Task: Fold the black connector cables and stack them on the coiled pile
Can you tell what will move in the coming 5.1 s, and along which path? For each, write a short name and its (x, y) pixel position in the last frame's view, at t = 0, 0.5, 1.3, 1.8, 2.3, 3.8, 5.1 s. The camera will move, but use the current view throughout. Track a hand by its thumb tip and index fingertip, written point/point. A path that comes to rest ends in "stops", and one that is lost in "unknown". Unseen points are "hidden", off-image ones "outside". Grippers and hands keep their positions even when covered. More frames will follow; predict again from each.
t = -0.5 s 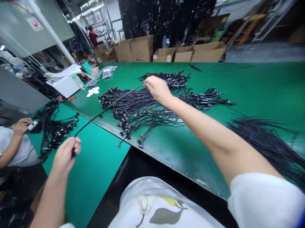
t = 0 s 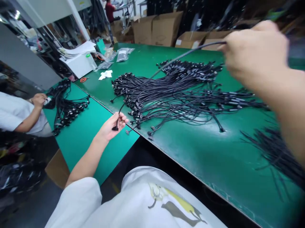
black connector cable: (160, 70) (166, 129) (185, 140) (190, 144) (202, 163) (208, 172) (207, 153)
left hand: (117, 111)/(120, 115) (163, 131)/(164, 134) (185, 144)/(181, 150) (186, 145)/(181, 151) (194, 160)/(190, 172) (214, 172)/(200, 175) (209, 157)/(201, 162)
right hand: (219, 46)/(218, 61) (169, 132)/(174, 132) (189, 143)/(189, 145) (206, 135)/(196, 138) (235, 135)/(203, 139) (214, 175)/(210, 173) outside

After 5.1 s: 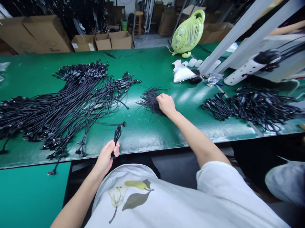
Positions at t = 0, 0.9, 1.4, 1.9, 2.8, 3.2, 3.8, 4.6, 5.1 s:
black connector cable: (116, 138) (119, 144) (119, 153) (121, 154) (113, 135) (115, 139) (113, 141) (110, 143) (110, 144)
black twist tie: (156, 99) hidden hidden hidden (105, 129) (107, 128) (108, 128) (107, 130) (109, 132)
left hand: (116, 141)/(119, 146) (121, 144)/(123, 149) (124, 149)/(125, 141) (123, 152)/(128, 145) (114, 133)/(114, 140) (116, 140)/(115, 145) (114, 141)/(112, 147) stops
right hand: (158, 100)/(156, 101) (120, 145)/(121, 146) (123, 152)/(124, 150) (126, 148)/(128, 150) (116, 136)/(112, 132) (117, 138)/(119, 139) (114, 139)/(116, 139) stops

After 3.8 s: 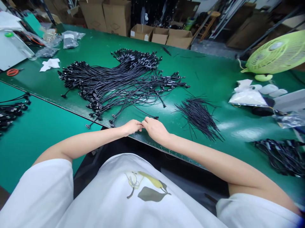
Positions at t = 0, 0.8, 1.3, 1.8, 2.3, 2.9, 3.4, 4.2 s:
black connector cable: (142, 127) (140, 127) (139, 127) (140, 127) (139, 127) (145, 112) (141, 121) (147, 121)
black twist tie: (143, 113) (142, 115) (143, 117) hidden hidden (145, 114) (145, 117) (147, 124)
left hand: (144, 127)/(141, 131) (143, 126)/(142, 129) (141, 127)/(140, 129) (140, 127)/(140, 129) (144, 126)/(143, 125) (144, 115)/(148, 115) (142, 111)/(146, 123) (149, 122)/(151, 121)
right hand: (145, 126)/(145, 127) (145, 124)/(145, 127) (143, 125)/(144, 127) (145, 125)/(144, 126) (145, 125)/(145, 125) (146, 115)/(145, 118) (145, 123)/(145, 126) (149, 126)/(149, 134)

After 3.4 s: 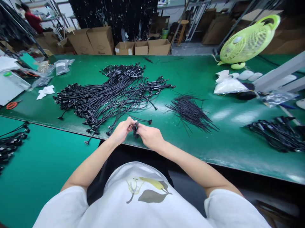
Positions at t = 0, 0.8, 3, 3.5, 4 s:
black connector cable: hidden hidden hidden (130, 112) (105, 97)
black twist tie: (138, 124) (140, 130) hidden hidden hidden
left hand: (133, 119)/(139, 129) (141, 128)/(144, 126) (115, 126)/(112, 118) (135, 123)/(133, 125) (79, 129)/(81, 130)
right hand: (139, 130)/(140, 132) (143, 131)/(144, 139) unknown

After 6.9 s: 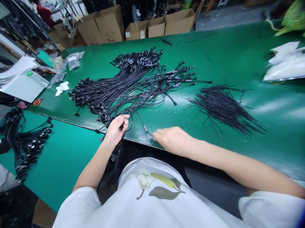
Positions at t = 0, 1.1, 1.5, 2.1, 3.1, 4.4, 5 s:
black connector cable: (132, 115) (147, 133) (153, 143) (155, 151) (173, 135) (164, 135) (165, 136)
black twist tie: hidden hidden hidden hidden (256, 117) (160, 136) (162, 131)
left hand: (124, 116)/(128, 117) (148, 136)/(148, 141) (157, 151)/(157, 153) (161, 145)/(157, 152) (174, 140)/(169, 145) (164, 138)/(162, 141) (165, 139)/(167, 141)
right hand: (157, 137)/(160, 140) (155, 125)/(149, 129) (158, 128)/(151, 129) (164, 143)/(159, 139) (264, 118)/(260, 119) (164, 143)/(163, 141) (168, 138)/(170, 142)

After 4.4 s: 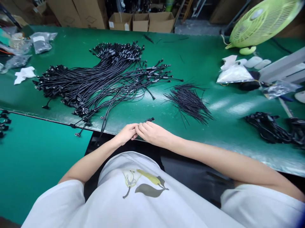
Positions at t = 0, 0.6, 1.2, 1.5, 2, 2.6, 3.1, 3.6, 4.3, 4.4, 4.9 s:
black connector cable: (142, 126) (142, 127) (141, 114) (139, 120) (140, 122) (141, 120) (164, 126) (260, 119) hidden hidden hidden
black connector cable: hidden hidden hidden hidden hidden hidden hidden hidden (129, 88) (126, 87) (107, 32)
black twist tie: (138, 127) (139, 122) (141, 117) (140, 119) (140, 123) hidden hidden hidden hidden hidden hidden
left hand: (141, 129)/(140, 132) (142, 130)/(145, 131) (135, 113)/(144, 115) (137, 116)/(144, 128) (141, 126)/(144, 119) (143, 122)/(144, 122) (147, 132)/(151, 125) (105, 126)/(104, 117) (84, 107)/(86, 103) (84, 107)/(86, 104) (84, 92)/(89, 95)
right hand: (141, 132)/(140, 131) (145, 129)/(147, 132) (142, 116)/(145, 124) (144, 121)/(144, 127) (143, 122)/(144, 127) (150, 125)/(147, 126) (167, 127)/(161, 122) (254, 118)/(245, 114) (127, 84)/(122, 81) (125, 85)/(124, 85) (123, 10)/(131, 17)

